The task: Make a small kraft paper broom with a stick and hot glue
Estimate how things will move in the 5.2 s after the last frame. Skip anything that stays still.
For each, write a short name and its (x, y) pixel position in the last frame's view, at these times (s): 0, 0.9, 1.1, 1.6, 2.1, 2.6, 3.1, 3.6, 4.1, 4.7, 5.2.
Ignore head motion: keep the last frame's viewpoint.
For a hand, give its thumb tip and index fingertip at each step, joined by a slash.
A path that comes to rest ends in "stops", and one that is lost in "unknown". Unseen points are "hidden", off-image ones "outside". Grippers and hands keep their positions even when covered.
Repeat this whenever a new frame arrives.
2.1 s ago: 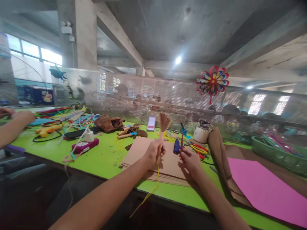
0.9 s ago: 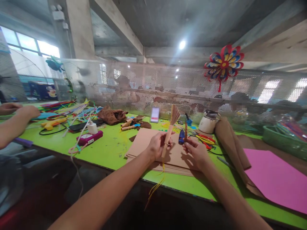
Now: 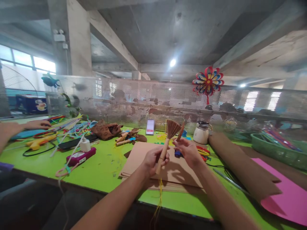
small paper broom with stick handle and yellow string: (166, 144) (174, 149) (176, 149) (175, 150) (175, 149) (174, 150) (174, 149) (174, 148) (167, 144) (162, 137) (159, 136)
small pleated brown paper piece: (181, 132) (183, 139) (185, 139) (185, 139) (184, 140) (184, 140) (185, 137) (184, 138) (177, 142) (172, 146) (171, 145)
left hand: (164, 147)/(169, 149) (171, 152)/(179, 156) (172, 155)/(178, 157) (173, 157)/(176, 157) (172, 154)/(175, 156) (169, 153)/(176, 157) (173, 156)/(175, 156) (173, 156)/(175, 155) (171, 151)/(172, 151) (164, 145)/(167, 144) (162, 144)/(163, 143)
right hand: (176, 142)/(175, 141) (179, 148)/(177, 148) (181, 149)/(179, 148) (182, 150)/(178, 148) (180, 149)/(178, 148) (181, 149)/(177, 147) (181, 148)/(179, 145) (181, 148)/(179, 147) (176, 150)/(178, 154) (171, 155)/(169, 157) (168, 156)/(169, 158)

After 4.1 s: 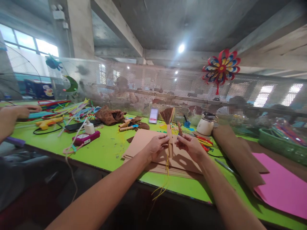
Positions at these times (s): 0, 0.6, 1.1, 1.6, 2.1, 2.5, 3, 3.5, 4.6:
small paper broom with stick handle and yellow string: (169, 131) (164, 124) (161, 123) stops
small pleated brown paper piece: (180, 130) (174, 133) (173, 132) (172, 132) (171, 134) (170, 134) (170, 134) (170, 136) (169, 137)
left hand: (172, 139)/(174, 139) (166, 132)/(169, 131) (164, 131)/(165, 130) (162, 128)/(165, 128) (161, 128)/(165, 128) (158, 126)/(164, 126) (162, 128)/(163, 128) (162, 128)/(162, 129) (163, 130)/(163, 131)
right hand: (179, 138)/(179, 141) (173, 142)/(170, 143) (169, 143)/(171, 145) (170, 144)/(171, 147) (167, 145)/(170, 147) (168, 144)/(171, 147) (166, 145)/(168, 148) stops

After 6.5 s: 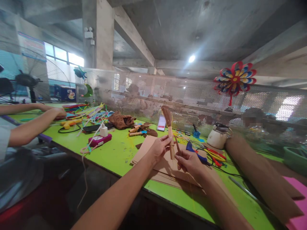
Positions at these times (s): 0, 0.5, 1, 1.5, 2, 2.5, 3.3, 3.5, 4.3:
small paper broom with stick handle and yellow string: (170, 132) (169, 132) (166, 132) (168, 132) (173, 134) (170, 133) (164, 134) (164, 133) (162, 129)
small pleated brown paper piece: (178, 148) (180, 143) (185, 142) (182, 143) (179, 145) (182, 143) (167, 160) (166, 161) (168, 163)
left hand: (173, 138)/(174, 139) (172, 138)/(173, 139) (170, 137)/(169, 138) (172, 138)/(171, 138) (177, 141)/(177, 141) (174, 140)/(173, 140) (168, 138)/(167, 139) (168, 137)/(168, 139) (163, 134)/(165, 133)
right hand: (174, 155)/(176, 159) (177, 154)/(177, 157) (180, 151)/(182, 154) (179, 152)/(178, 148) (176, 152)/(174, 151) (178, 152)/(178, 155) (169, 168)/(169, 169) (168, 169)/(169, 172) (167, 169)/(166, 174)

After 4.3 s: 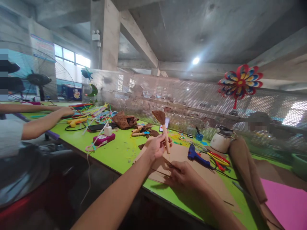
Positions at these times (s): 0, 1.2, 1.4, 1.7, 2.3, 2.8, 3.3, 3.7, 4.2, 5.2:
small paper broom with stick handle and yellow string: (165, 130) (177, 135) (177, 136) (178, 137) (184, 145) (188, 145) (188, 145) (190, 144) (186, 142) (183, 136)
small pleated brown paper piece: (170, 164) (192, 146) (190, 143) (198, 143) (199, 149) (198, 149) (195, 147) (186, 144) (180, 136) (176, 130)
left hand: (166, 135)/(168, 134) (176, 140)/(178, 139) (176, 141)/(177, 141) (176, 142)/(177, 142) (184, 151)/(184, 148) (187, 151)/(188, 156) (184, 155)/(188, 157) (186, 154)/(187, 157) (179, 148)/(184, 149) (177, 143)/(182, 143)
right hand: (169, 170)/(168, 175) (184, 151)/(179, 159) (183, 152)/(184, 160) (187, 149)/(188, 153) (186, 149)/(185, 150) (186, 151)/(184, 153) (184, 152)/(184, 154) (183, 152)/(181, 150) (203, 145)/(200, 146) unknown

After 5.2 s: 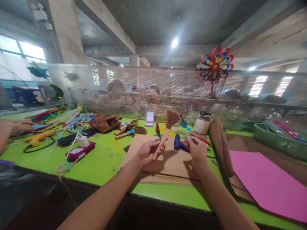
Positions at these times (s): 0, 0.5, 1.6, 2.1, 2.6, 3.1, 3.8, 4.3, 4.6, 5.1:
small paper broom with stick handle and yellow string: (166, 135) (160, 132) (159, 132) (159, 132) (159, 131) (159, 131) (159, 130) (157, 129) (156, 129) (161, 131)
small pleated brown paper piece: (158, 130) (155, 127) (153, 130) (155, 130) (155, 130) (155, 130) (154, 129) (152, 127) (151, 127) (157, 130)
blue hot glue gun: (179, 144) (176, 143) (170, 137) (168, 138) (166, 137) (165, 135) (164, 133) (175, 134) (173, 139) (156, 138)
left hand: (160, 143)/(166, 142) (156, 138)/(158, 138) (155, 141)/(157, 140) (156, 140)/(158, 140) (156, 140)/(156, 140) (156, 140)/(156, 140) (155, 139)/(155, 139) (154, 137)/(153, 137) (153, 137)/(153, 137) (157, 140)/(158, 140)

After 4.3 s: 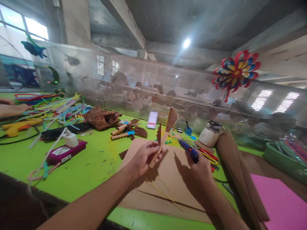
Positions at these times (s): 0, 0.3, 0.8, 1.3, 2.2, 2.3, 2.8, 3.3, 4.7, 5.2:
small paper broom with stick handle and yellow string: (165, 137) (163, 137) (170, 142) (173, 145) (176, 150) (176, 150) (176, 150) (176, 150) (172, 147) (171, 146)
small pleated brown paper piece: (159, 134) (158, 134) (166, 140) (180, 158) (187, 154) (188, 154) (186, 155) (185, 156) (169, 141) (165, 139)
blue hot glue gun: (190, 150) (183, 152) (173, 160) stops
left hand: (160, 148)/(159, 147) (160, 147)/(159, 147) (165, 153)/(165, 153) (170, 156)/(170, 153) (171, 160)/(172, 159) (171, 160)/(172, 158) (172, 161)/(172, 158) (170, 159)/(170, 158) (167, 153)/(166, 158) (165, 154)/(165, 157)
right hand: (187, 154)/(188, 151) (184, 156)/(183, 150) (181, 154)/(178, 152) (174, 162)/(170, 159) (180, 158)/(178, 158) (180, 158)/(178, 158) (178, 158)/(177, 158) (176, 159)/(175, 159) (183, 157)/(182, 152) (174, 159)/(172, 162)

